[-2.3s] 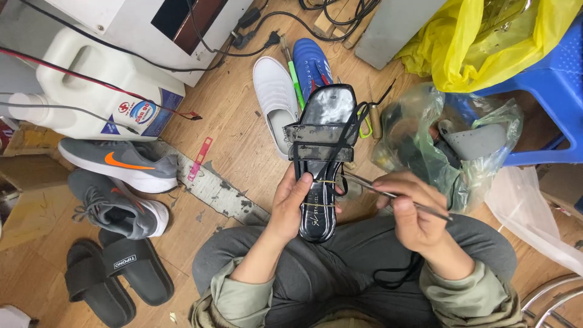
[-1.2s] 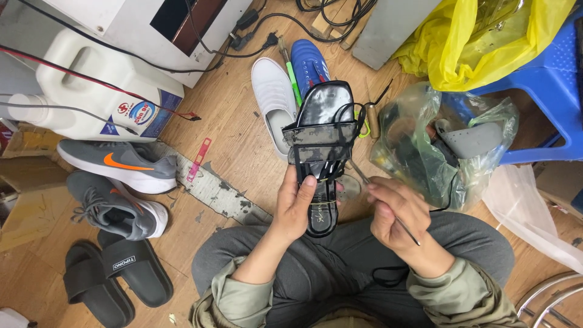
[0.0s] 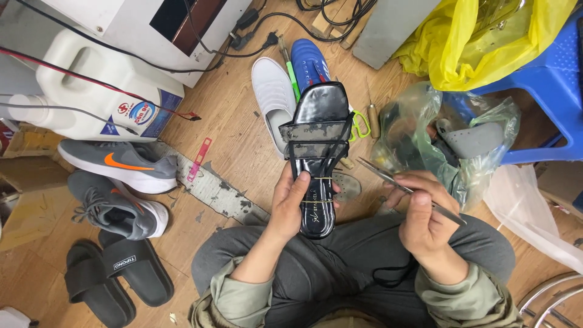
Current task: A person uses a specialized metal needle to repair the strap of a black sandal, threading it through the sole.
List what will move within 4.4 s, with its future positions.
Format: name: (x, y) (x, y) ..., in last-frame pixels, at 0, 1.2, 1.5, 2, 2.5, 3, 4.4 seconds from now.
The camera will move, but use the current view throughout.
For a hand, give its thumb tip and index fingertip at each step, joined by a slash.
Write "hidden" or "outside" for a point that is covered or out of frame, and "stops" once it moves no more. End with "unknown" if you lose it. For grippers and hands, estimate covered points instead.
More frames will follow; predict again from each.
metal tweezers: (412, 192) (383, 184) (385, 181) (386, 180) (386, 183) (382, 181) (386, 186)
right hand: (424, 193)/(397, 181) (400, 185)/(370, 178) (402, 181)/(372, 174) (412, 176)/(376, 179) (410, 184)/(376, 179) (408, 176)/(371, 183) (406, 185)/(372, 182)

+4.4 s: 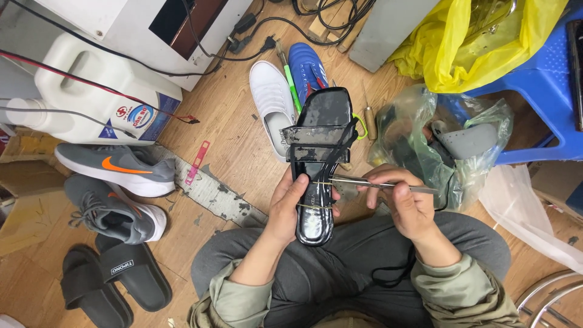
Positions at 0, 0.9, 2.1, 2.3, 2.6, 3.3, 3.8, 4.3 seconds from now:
metal tweezers: (384, 185) (486, 126) (381, 193) (383, 191) (379, 194) (448, 166) (389, 189) (366, 196)
right hand: (404, 184)/(371, 182) (493, 133)/(480, 115) (399, 195)/(368, 183) (406, 196)/(373, 184) (399, 197)/(366, 186) (458, 173)/(443, 156) (407, 191)/(379, 181) (381, 202)/(353, 189)

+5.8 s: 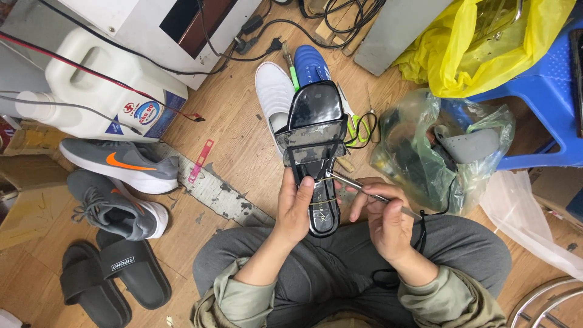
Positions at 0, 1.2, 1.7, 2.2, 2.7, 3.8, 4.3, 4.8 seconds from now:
black strappy sandal: (315, 158) (324, 163) (320, 160) (317, 158) (316, 158) (323, 163) (333, 171) (335, 170)
metal tweezers: (374, 195) (366, 179) (367, 192) (367, 201) (364, 202) (387, 187) (382, 178) (372, 175)
left hand: (308, 178)/(317, 170) (315, 180)/(324, 170) (311, 178)/(319, 169) (306, 176)/(314, 163) (324, 191)/(315, 168) (325, 202)/(321, 175) (328, 211)/(328, 171) (332, 211)/(321, 163)
right hand: (403, 203)/(368, 190) (392, 174)/(372, 176) (397, 182)/(374, 189) (385, 190)/(361, 202) (376, 194)/(354, 205) (411, 190)/(377, 188) (395, 169)/(370, 182) (384, 156)/(365, 171)

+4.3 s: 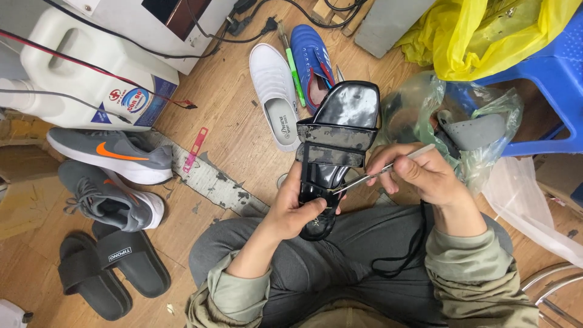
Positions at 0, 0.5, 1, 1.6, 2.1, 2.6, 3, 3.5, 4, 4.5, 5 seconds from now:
black strappy sandal: (332, 161) (335, 161) (335, 158) (330, 157) (324, 153) (327, 156) (328, 156) (322, 153) stops
metal tweezers: (384, 169) (373, 165) (370, 168) (369, 166) (404, 196) (393, 217) (370, 216) (406, 210) (393, 188) (391, 189) (384, 204)
left hand: (328, 203)/(328, 162) (331, 203)/(320, 152) (336, 198)/(333, 173) (337, 185)/(330, 173) (339, 187)/(337, 170) (336, 190)/(330, 175) (338, 190)/(333, 172) (315, 174)/(324, 166) stops
right hand: (399, 160)/(372, 173) (386, 145)/(366, 161) (385, 146)/(365, 162) (385, 147)/(363, 162) (420, 204)/(386, 195) (403, 226)/(368, 210) (364, 236)/(358, 218) (408, 223)/(382, 201) (417, 194)/(378, 182) (418, 195)/(379, 183) (392, 223)/(370, 200)

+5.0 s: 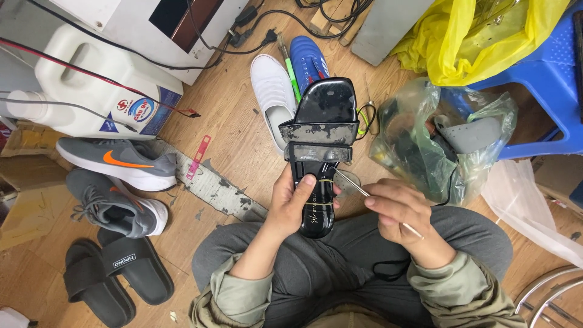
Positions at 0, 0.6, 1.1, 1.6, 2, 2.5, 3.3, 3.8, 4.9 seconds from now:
black strappy sandal: (320, 158) (322, 159) (320, 159) (323, 160) (327, 160) (316, 156) (310, 154) (314, 154) (309, 151)
metal tweezers: (379, 203) (399, 193) (380, 198) (376, 208) (395, 211) (419, 194) (374, 197) (370, 206) (378, 228)
left hand: (312, 175)/(322, 171) (313, 172)/(321, 169) (312, 172)/(320, 168) (314, 173)/(324, 168) (317, 176)/(328, 168) (306, 169)/(316, 164) (303, 171)/(311, 165) (307, 170)/(315, 162) (305, 171)/(310, 158)
right hand: (386, 221)/(365, 200) (423, 200)/(395, 189) (399, 205)/(369, 194) (387, 220)/(365, 209) (390, 230)/(382, 209) (432, 205)/(405, 188) (386, 197)/(364, 185) (373, 210)/(356, 197) (381, 241)/(364, 218)

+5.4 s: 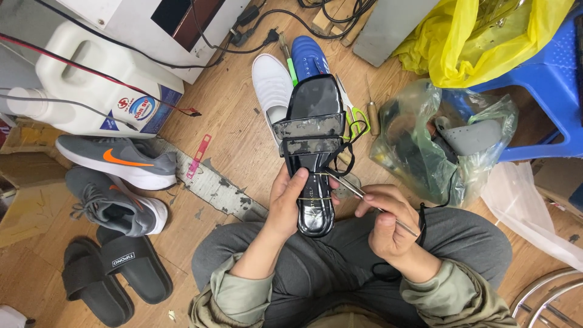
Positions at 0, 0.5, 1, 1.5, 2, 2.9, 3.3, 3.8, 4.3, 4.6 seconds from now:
metal tweezers: (373, 202) (372, 212) (396, 200) (447, 180) (371, 168) (379, 179) (483, 117) (366, 180) (377, 195) (480, 141)
left hand: (304, 171)/(314, 166) (307, 175)/(320, 171) (312, 173)/(321, 171) (307, 172)/(314, 160) (314, 173)/(323, 162) stops
right hand: (391, 214)/(368, 197) (378, 224)/(359, 205) (393, 223)/(385, 202) (441, 175)/(419, 175) (347, 164)/(348, 170) (365, 169)/(356, 172) (432, 103)/(439, 100) (351, 176)/(341, 168) (364, 160)/(364, 162) (463, 109)/(462, 116)

